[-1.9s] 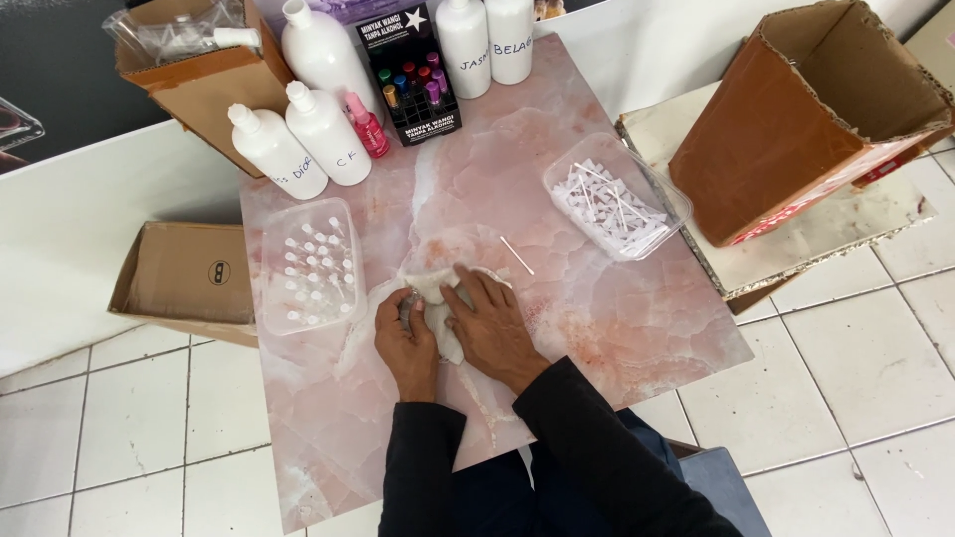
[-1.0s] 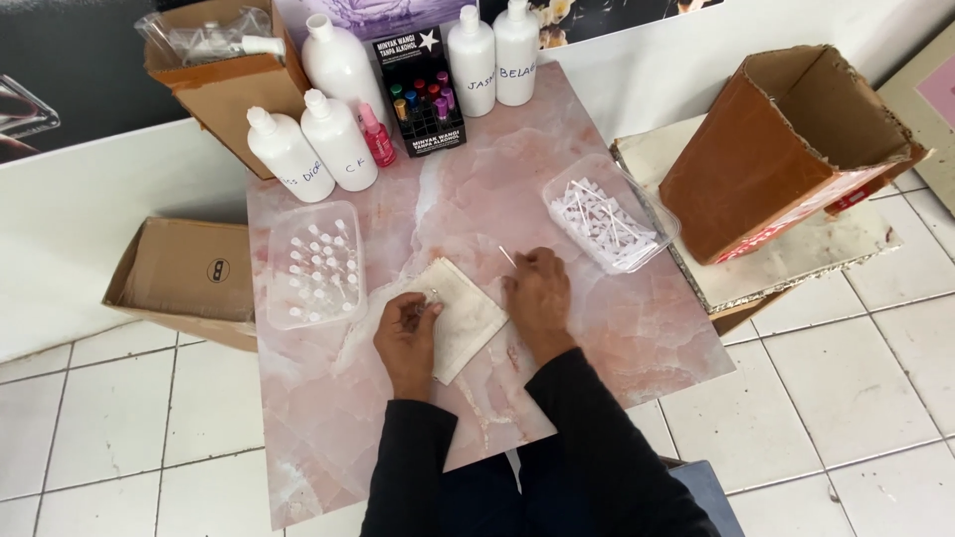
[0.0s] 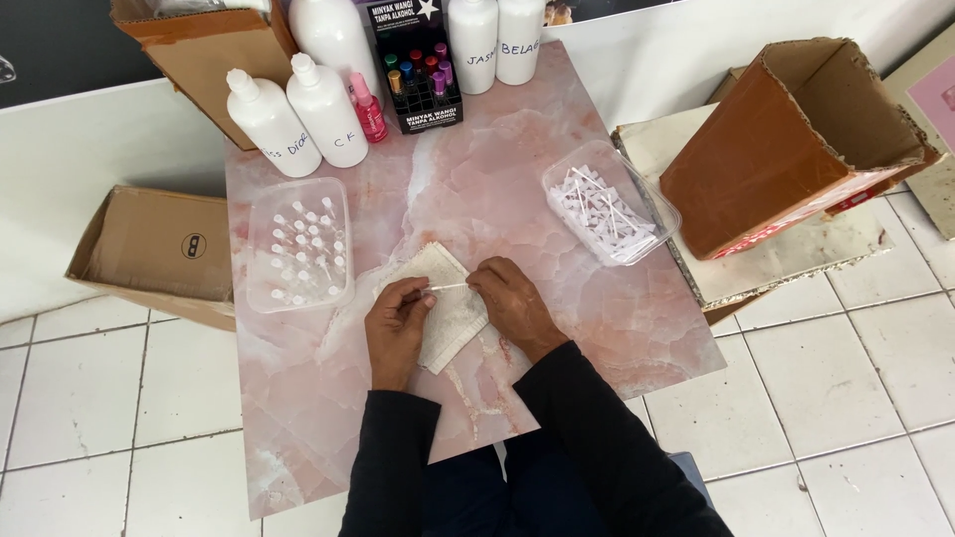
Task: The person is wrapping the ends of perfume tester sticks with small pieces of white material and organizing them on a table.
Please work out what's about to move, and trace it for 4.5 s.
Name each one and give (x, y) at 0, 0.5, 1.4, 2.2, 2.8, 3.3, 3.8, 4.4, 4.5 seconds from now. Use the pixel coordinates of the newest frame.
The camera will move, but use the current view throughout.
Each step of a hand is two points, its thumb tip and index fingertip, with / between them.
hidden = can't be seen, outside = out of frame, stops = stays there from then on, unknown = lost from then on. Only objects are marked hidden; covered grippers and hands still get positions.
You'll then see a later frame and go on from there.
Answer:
white cotton swab: (451, 286) (440, 289) (475, 224) (465, 238) (428, 254) (423, 259) (433, 257) stops
small clear glass vial: (424, 291) (416, 295) (423, 253) (428, 256) (412, 256) (415, 260) (424, 261) stops
left hand: (433, 297)/(427, 280) (429, 294)/(421, 280) (425, 260)/(414, 242) (433, 262)/(424, 248) (420, 259)/(404, 240) (426, 262)/(408, 242) (436, 267)/(420, 245) stops
right hand: (471, 279)/(468, 282) (465, 277)/(456, 284) (470, 240)/(495, 192) (470, 235)/(481, 220) (442, 264)/(439, 257) (438, 267)/(434, 263) (450, 252)/(446, 257) (449, 261)/(439, 259) (452, 260)/(441, 260)

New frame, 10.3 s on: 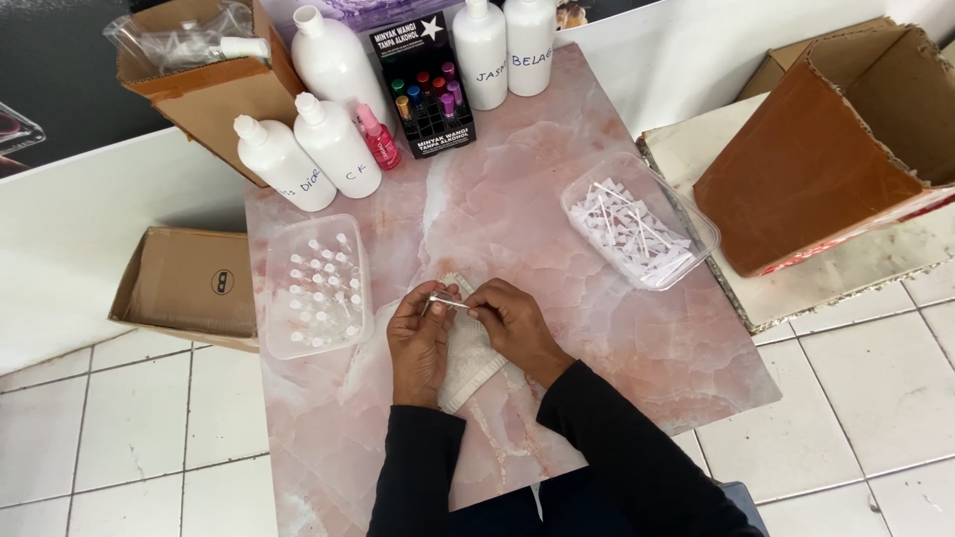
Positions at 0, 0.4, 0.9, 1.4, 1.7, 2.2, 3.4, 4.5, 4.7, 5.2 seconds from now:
left hand: (445, 302)/(435, 284) (425, 308)/(417, 289) (437, 304)/(434, 286) (431, 305)/(423, 286) (426, 307)/(426, 287) (441, 305)/(438, 280) (439, 306)/(428, 285) (429, 309)/(423, 288) (440, 311)/(435, 291) (436, 303)/(432, 287)

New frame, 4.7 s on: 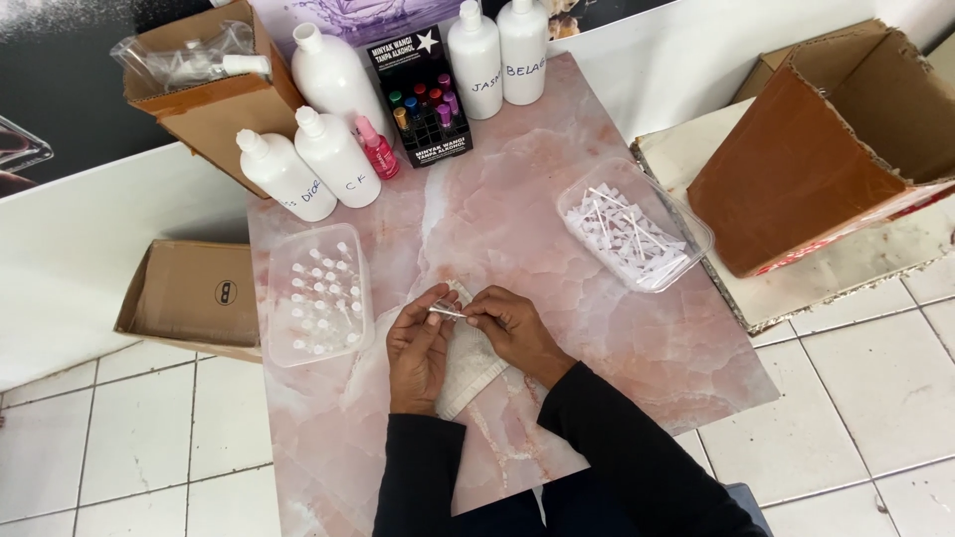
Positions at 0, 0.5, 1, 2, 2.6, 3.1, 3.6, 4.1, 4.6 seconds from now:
small clear glass vial: (443, 309) (440, 307) (421, 307) (438, 313) (441, 302) (442, 313) (449, 310) (446, 309) (434, 307)
left hand: (440, 316)/(435, 297) (435, 309)/(432, 292) (418, 314)/(407, 292) (440, 311)/(430, 295) (447, 312)/(425, 286) (459, 320)/(437, 292) (458, 319)/(439, 295) (456, 318)/(437, 295) (442, 314)/(432, 292)
right hand: (468, 313)/(456, 314) (470, 309)/(458, 309) (469, 312)/(460, 312) (467, 314)/(455, 314) (474, 303)/(465, 302) (480, 297)/(468, 303) (472, 307)/(465, 310) stops

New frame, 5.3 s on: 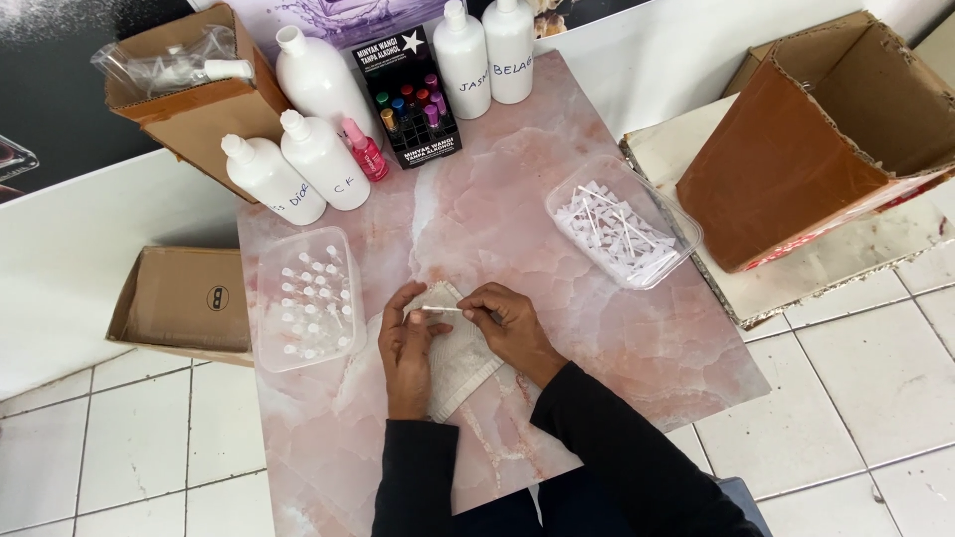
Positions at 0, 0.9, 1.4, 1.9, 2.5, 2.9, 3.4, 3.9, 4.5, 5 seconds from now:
left hand: (420, 311)/(420, 291) (436, 325)/(428, 310) (433, 326)/(418, 313) (432, 318)/(433, 317) (434, 313)/(437, 320) (440, 328)/(434, 313) (437, 329)/(431, 308) (428, 326)/(430, 304) stops
right hand: (464, 310)/(456, 309) (469, 309)/(461, 308) (462, 320)/(459, 321) (455, 328)/(451, 329) (465, 314)/(452, 316) (468, 310)/(453, 315) (463, 313)/(452, 314) (473, 308)/(451, 312) (465, 314)/(452, 313) (460, 318)/(454, 315)

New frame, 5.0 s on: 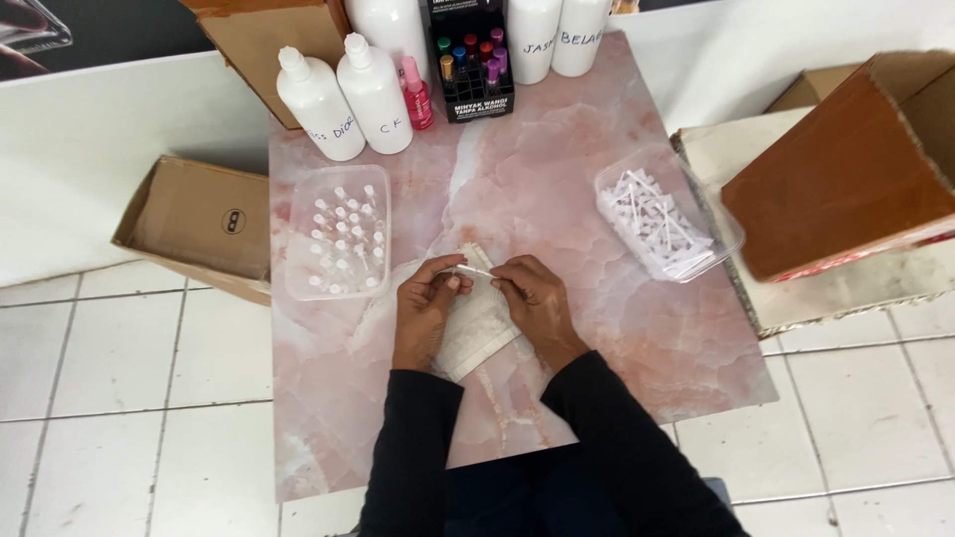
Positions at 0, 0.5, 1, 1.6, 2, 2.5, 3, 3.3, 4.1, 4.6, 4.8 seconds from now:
small clear glass vial: (455, 272) (454, 270) (449, 272) (461, 272) (463, 270) (461, 279) (470, 282) (460, 281) (460, 279) (472, 283) (460, 282)
left hand: (457, 278)/(461, 258) (458, 277)/(463, 255) (456, 278)/(459, 258) (460, 279)/(459, 260) (465, 279)/(459, 247) (470, 282)/(475, 268) (484, 288)/(479, 268) (481, 288)/(464, 255) (471, 287)/(468, 267) stops
right hand: (495, 275)/(490, 271) (501, 270)/(493, 265) (497, 273)/(489, 272) (501, 264)/(493, 266) (511, 272)/(504, 272) (514, 266)/(504, 269) (510, 271)/(502, 275) stops

